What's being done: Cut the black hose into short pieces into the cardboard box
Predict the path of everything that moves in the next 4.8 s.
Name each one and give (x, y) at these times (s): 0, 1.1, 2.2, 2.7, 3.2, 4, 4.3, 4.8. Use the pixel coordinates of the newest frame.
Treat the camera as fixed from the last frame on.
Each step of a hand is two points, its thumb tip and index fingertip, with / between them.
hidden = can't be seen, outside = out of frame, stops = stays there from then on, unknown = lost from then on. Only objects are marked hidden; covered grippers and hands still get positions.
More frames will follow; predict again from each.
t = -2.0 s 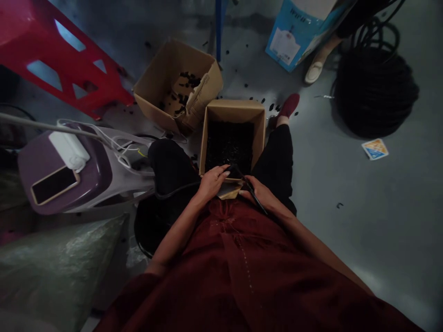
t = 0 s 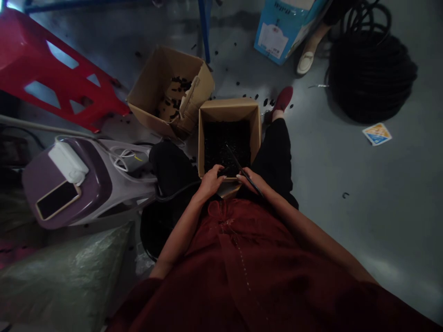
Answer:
scissors: (244, 173) (247, 156) (248, 182) (245, 181) stops
black hose: (227, 171) (230, 174) (223, 162) stops
left hand: (224, 177)/(225, 168) (227, 180)/(227, 170) (222, 168)/(223, 159) (225, 171)/(225, 162) stops
right hand: (238, 177)/(239, 176) (235, 166)/(240, 160) (242, 190)/(244, 180) (237, 187)/(239, 178) (237, 182)/(238, 180) (238, 183)/(240, 181) (236, 180)/(239, 178) (237, 180)/(241, 181)

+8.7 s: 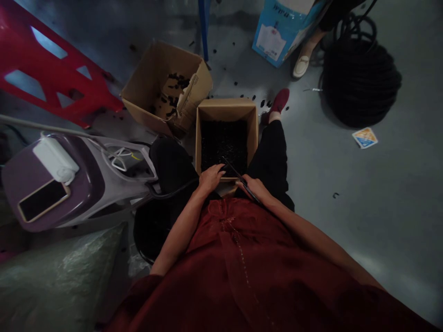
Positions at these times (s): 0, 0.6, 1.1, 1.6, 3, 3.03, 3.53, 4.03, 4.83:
scissors: (243, 182) (243, 175) (244, 181) (242, 180) (237, 177) (237, 176) (236, 174) (240, 169) (247, 158)
black hose: (224, 168) (223, 162) (222, 161) (225, 164) (222, 169) (223, 169) (223, 166) (225, 166) (237, 173)
left hand: (223, 172)/(225, 165) (222, 169)/(223, 161) (222, 167)/(222, 159) (223, 170)/(225, 162) (222, 172)/(223, 165) (222, 172)/(223, 165) (222, 170)/(222, 165) (223, 171)/(224, 164) (233, 182)/(232, 167)

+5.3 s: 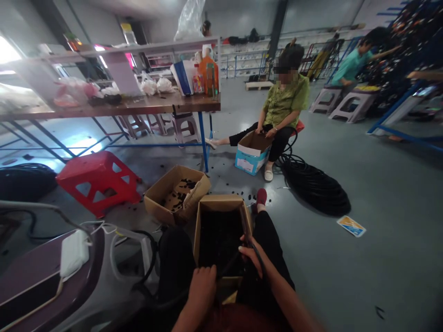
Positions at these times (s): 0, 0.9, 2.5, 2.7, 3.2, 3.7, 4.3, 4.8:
scissors: (248, 240) (254, 236) (237, 248) (241, 262) (244, 278) (239, 274) (236, 270) (237, 269)
black hose: (227, 264) (230, 268) (224, 252) (218, 249) (220, 251) (224, 255) stops
left hand: (212, 285)/(216, 270) (212, 291)/(218, 279) (221, 259)/(222, 254) (217, 257)/(218, 250) (219, 257)/(220, 248) (221, 259)/(223, 252) stops
right hand: (239, 249)/(241, 242) (245, 239)/(248, 235) (231, 258)/(234, 252) (237, 275)/(238, 264) (235, 280)/(238, 267) (233, 281)/(235, 268) (235, 277)/(236, 274) (237, 277)/(238, 273)

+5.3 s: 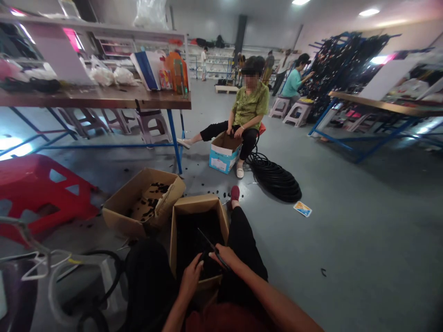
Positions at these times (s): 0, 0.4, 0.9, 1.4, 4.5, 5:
scissors: (214, 250) (211, 253) (203, 259) (223, 270) (195, 273) (221, 249)
black hose: (204, 255) (201, 258) (199, 265) (199, 256) (185, 288) (212, 263)
left hand: (202, 261)/(203, 254) (201, 263)/(200, 255) (202, 263)/(204, 259) (203, 261)/(201, 256) (209, 273)/(212, 265) (215, 270)/(212, 266)
right hand: (211, 256)/(213, 254) (210, 263)/(210, 257) (203, 271)/(201, 262) (220, 280)/(222, 269) (192, 287)/(194, 278) (217, 264)/(218, 254)

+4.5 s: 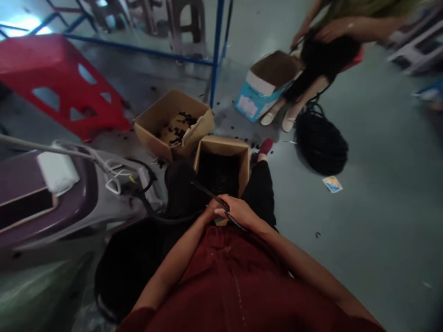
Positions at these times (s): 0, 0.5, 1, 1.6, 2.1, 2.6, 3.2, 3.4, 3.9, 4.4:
scissors: (220, 202) (245, 191) (246, 192) (247, 195) (243, 206) (242, 209) (242, 211) (241, 209) (240, 210) (234, 205)
black hose: (208, 208) (234, 199) (235, 201) (232, 193) (225, 189) (228, 191) (228, 193) (227, 195) (225, 194) (224, 194)
left hand: (228, 205)/(232, 200) (238, 205)/(233, 201) (235, 207)/(234, 205) (228, 197)/(230, 196) (225, 193)/(226, 189) (227, 195)/(228, 189) (228, 198)/(231, 193) (228, 199)/(230, 194) unknown
right hand: (216, 211)/(218, 205) (238, 201)/(241, 194) (236, 201)/(240, 194) (239, 198)/(241, 194) (237, 215)/(240, 206) (236, 215)/(238, 206) (236, 214)/(237, 211) (237, 215)/(237, 213) (236, 212)/(237, 213) (235, 210)/(235, 210)

